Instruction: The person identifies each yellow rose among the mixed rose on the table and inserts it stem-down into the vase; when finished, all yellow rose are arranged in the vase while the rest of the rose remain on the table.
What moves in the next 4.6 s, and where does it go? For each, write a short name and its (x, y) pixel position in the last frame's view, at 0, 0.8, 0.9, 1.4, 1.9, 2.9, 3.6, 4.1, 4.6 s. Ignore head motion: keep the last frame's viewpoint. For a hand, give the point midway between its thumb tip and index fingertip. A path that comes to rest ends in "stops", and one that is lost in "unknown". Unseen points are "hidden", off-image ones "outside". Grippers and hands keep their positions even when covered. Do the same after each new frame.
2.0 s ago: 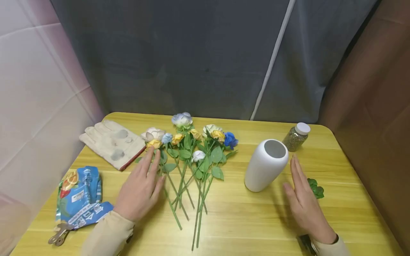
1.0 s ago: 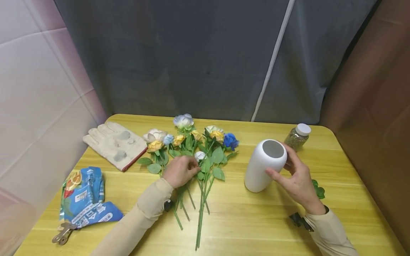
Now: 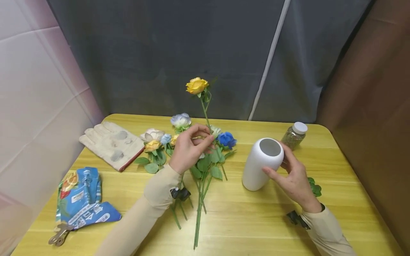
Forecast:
yellow rose: (208, 124) (206, 100) (206, 100) (222, 99) (250, 112) (260, 119) (286, 144) stops
left hand: (205, 135) (210, 112) (209, 112) (227, 116) (248, 129) (254, 136) (254, 136) (232, 138) (186, 148)

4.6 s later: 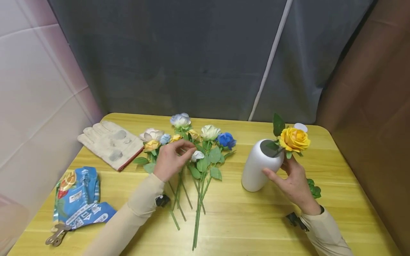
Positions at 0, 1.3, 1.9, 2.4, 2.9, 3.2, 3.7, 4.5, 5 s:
yellow rose: (156, 159) (162, 173) (160, 166) (154, 157) (153, 146) (163, 134) (188, 119) (215, 102) (242, 108)
left hand: (186, 149) (155, 170) (154, 160) (145, 153) (148, 145) (159, 136) (180, 119) (208, 104) (234, 111)

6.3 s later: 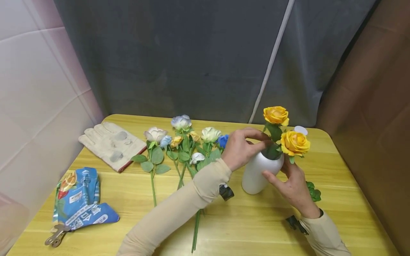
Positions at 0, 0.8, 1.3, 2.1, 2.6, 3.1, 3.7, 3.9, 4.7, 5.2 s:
yellow rose: (186, 164) (186, 164) (186, 164) (186, 164) (187, 165) (184, 162) (171, 156) (171, 154) (178, 169) (180, 172)
yellow rose: (190, 154) (190, 154) (190, 154) (190, 154) (187, 154) (183, 151) (176, 136) (177, 134) (180, 141) (190, 144)
left hand: (260, 141) (253, 139) (207, 137) (175, 168) (177, 168) (173, 165) (152, 151) (151, 146) (162, 156) (170, 169)

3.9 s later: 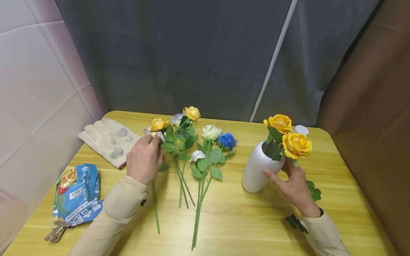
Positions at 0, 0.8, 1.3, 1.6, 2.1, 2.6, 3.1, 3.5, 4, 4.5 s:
yellow rose: (172, 152) (179, 167) (181, 170) (184, 173) (183, 165) (191, 147) (205, 132) (216, 122) (222, 104) (231, 101)
yellow rose: (179, 132) (182, 139) (186, 152) stops
left hand: (151, 143) (162, 154) (170, 166) (175, 176) (175, 169) (184, 152) (197, 140) (208, 126) (216, 109) (225, 107)

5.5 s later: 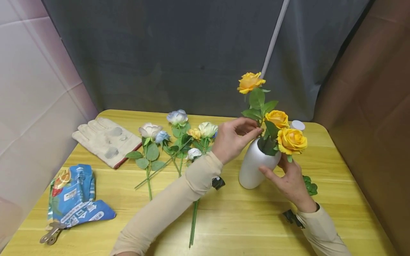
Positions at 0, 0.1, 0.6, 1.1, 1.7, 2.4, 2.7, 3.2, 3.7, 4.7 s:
yellow rose: (179, 151) (179, 151) (179, 151) (179, 151) (179, 151) (178, 152) (177, 151) (174, 147) (181, 139) (224, 121)
left hand: (251, 129) (252, 130) (251, 136) (241, 139) (177, 151) (165, 157) (165, 157) (165, 153) (177, 143) (218, 125)

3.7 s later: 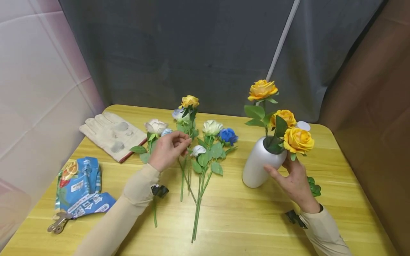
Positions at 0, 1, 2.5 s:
yellow rose: (189, 135) (234, 117) (253, 116)
left hand: (183, 140) (225, 123) (249, 129)

